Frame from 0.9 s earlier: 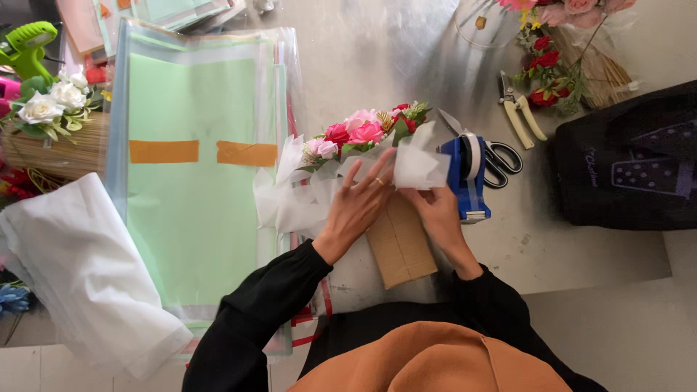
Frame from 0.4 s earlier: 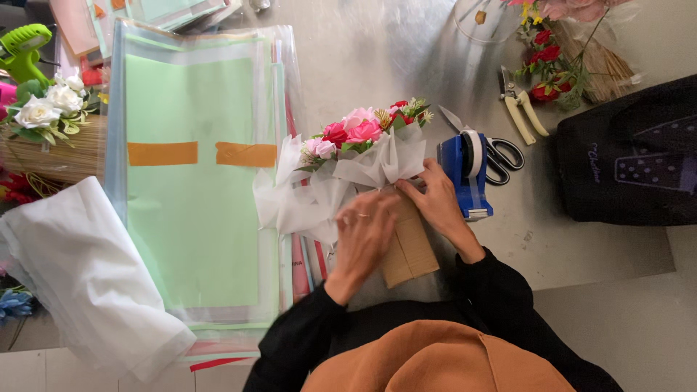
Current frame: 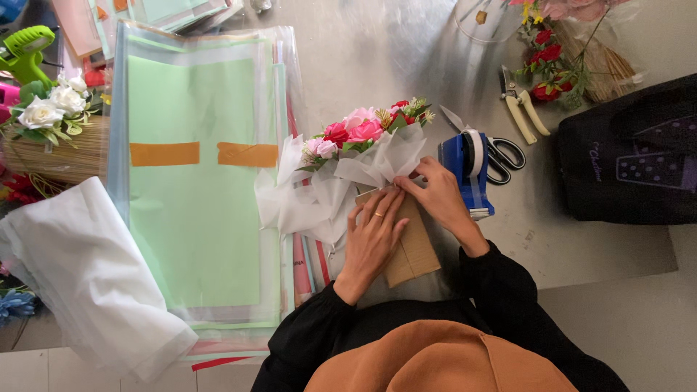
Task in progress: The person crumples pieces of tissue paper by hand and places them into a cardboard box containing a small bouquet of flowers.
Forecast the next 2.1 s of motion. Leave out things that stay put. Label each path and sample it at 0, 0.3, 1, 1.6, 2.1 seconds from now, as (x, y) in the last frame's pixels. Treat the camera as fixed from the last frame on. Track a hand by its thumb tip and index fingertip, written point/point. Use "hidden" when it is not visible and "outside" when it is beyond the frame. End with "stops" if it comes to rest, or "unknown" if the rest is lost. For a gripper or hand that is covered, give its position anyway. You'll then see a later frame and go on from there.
left hand: (406, 219)/(403, 192) (407, 218)/(403, 192) (413, 219)/(411, 193) (416, 218)/(413, 192) (420, 219)/(418, 191)
right hand: (397, 180)/(405, 175) (397, 179)/(412, 173) (400, 174)/(418, 161) (403, 136)/(422, 118) (494, 208)/(491, 198)

